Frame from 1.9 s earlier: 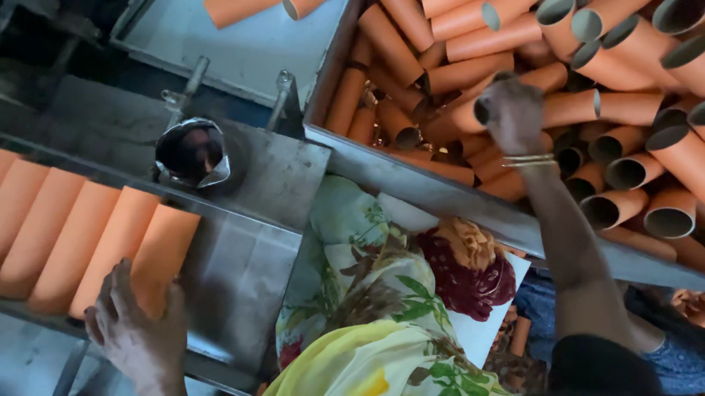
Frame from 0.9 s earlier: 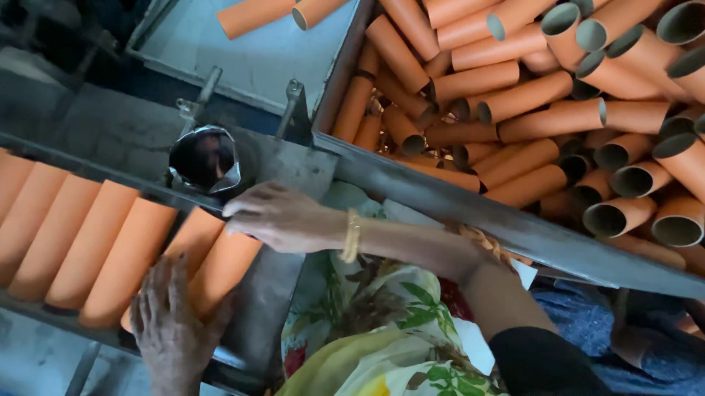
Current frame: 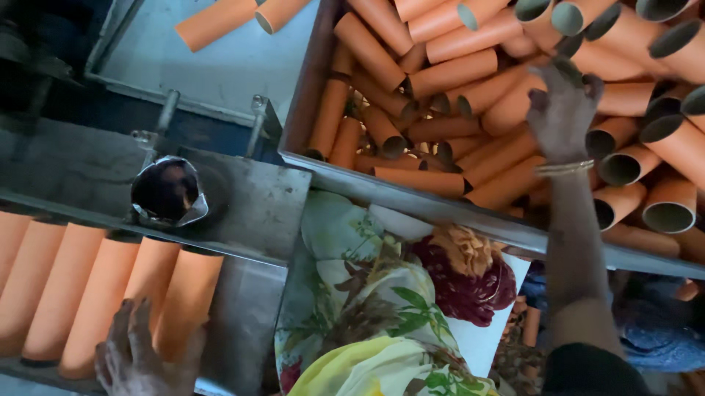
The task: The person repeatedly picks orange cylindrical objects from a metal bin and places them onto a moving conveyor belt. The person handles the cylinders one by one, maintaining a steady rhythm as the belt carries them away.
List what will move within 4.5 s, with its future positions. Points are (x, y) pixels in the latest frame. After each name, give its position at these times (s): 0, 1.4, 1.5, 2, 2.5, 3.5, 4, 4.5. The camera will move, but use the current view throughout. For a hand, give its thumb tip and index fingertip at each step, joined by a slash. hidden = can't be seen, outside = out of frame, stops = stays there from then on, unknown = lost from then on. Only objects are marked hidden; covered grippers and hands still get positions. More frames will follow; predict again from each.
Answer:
pair of orange cardboard tubes: (171, 297) (38, 301) (38, 301) (38, 301) (38, 301) (38, 301) hidden hidden
pair of orange cardboard tubes: (512, 105) (159, 295) (163, 295) (131, 312) (76, 309) (76, 309) (76, 309) hidden
pair of orange cardboard tubes: hidden hidden hidden (399, 132) (216, 299) (190, 300) (159, 304) (78, 292)
orange cardboard tube: hidden hidden hidden hidden hidden (360, 94) (340, 36) (238, 290)
left hand: (208, 320)/(148, 295) (188, 325)/(128, 301) (197, 326)/(136, 300) (192, 326)/(126, 312) (140, 386)/(107, 358) (222, 330)/(158, 309) (231, 321)/(159, 298) (261, 312)/(201, 278)
right hand: (536, 100)/(538, 76) (557, 46)/(563, 25) (537, 50)/(540, 31) (464, 122)/(466, 108) (233, 252)/(245, 247) (387, 91)/(375, 55) (365, 77)/(367, 64) (357, 166)/(352, 156)

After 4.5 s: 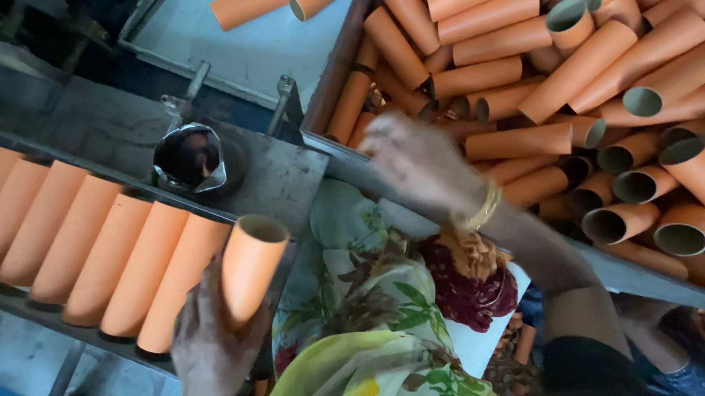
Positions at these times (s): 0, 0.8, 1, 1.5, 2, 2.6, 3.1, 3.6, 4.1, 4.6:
orange cardboard tube: (251, 270) (193, 269) (183, 288) (72, 270) stops
orange cardboard tube: hidden (524, 68) (473, 92) (269, 268) (196, 269) (191, 270) (188, 273) (73, 252) stops
orange cardboard tube: hidden hidden hidden hidden hidden hidden (542, 97) (442, 93) (209, 271) (119, 276)
orange cardboard tube: hidden hidden hidden hidden hidden hidden hidden (446, 120) (262, 284) (215, 363)
orange cardboard tube: hidden hidden hidden hidden hidden hidden (522, 135) (470, 164) (344, 286) (341, 339)
left hand: (266, 296)/(212, 254) (226, 295)/(179, 269) (276, 288)/(230, 251) (271, 295)/(232, 252) (207, 301)/(160, 272) (204, 298)/(159, 277) (203, 296)/(160, 279) (262, 307)/(205, 272) (245, 297)/(188, 259) (315, 330)/(281, 257)
right hand: (377, 162)/(373, 152) (534, 78)/(555, 65) (519, 114)/(532, 108) (434, 161)/(436, 122) (552, 139)/(575, 102) (519, 116)/(594, 71) (541, 109)/(588, 70) (496, 169)/(541, 127) (371, 268)/(372, 217) (389, 310)/(381, 277)

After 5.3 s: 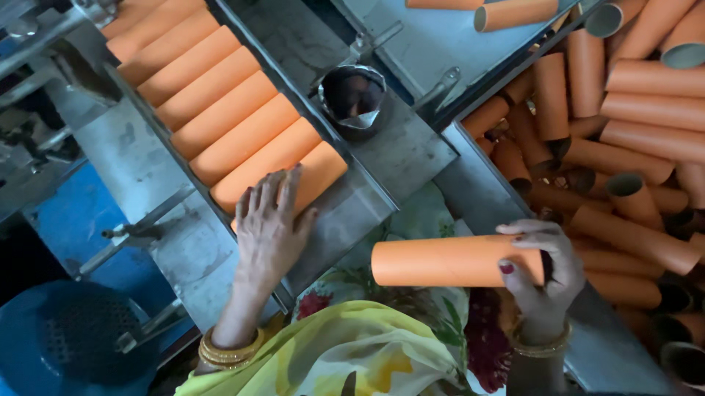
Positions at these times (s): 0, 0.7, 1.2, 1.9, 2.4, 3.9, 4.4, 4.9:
orange cardboard tube: (303, 183) (417, 158) stops
orange cardboard tube: (457, 262) (369, 198) (328, 187) (398, 151) stops
orange cardboard tube: hidden (686, 210) (672, 206) (400, 219) (307, 183) (290, 166) stops
orange cardboard tube: hidden outside outside outside (655, 227) (369, 190) (349, 152) (349, 152)
orange cardboard tube: hidden hidden hidden hidden hidden (503, 239) (360, 210) (329, 203)
orange cardboard tube: hidden hidden hidden (688, 285) (688, 285) (688, 285) (688, 285) (622, 274)
left hand: (315, 213)/(297, 162) (331, 229)/(317, 172) (303, 211)/(283, 167) (371, 243)/(369, 185) (295, 203)/(277, 165) (341, 229)/(325, 173) (349, 236)/(342, 177) (324, 228)/(313, 172)
right hand: (504, 260)/(518, 246) (578, 191)/(605, 172) (662, 210)/(687, 213) (538, 223)/(564, 184) (664, 246)/(693, 238) (491, 262)/(485, 255) (560, 217)/(565, 194) (645, 248)/(647, 232)

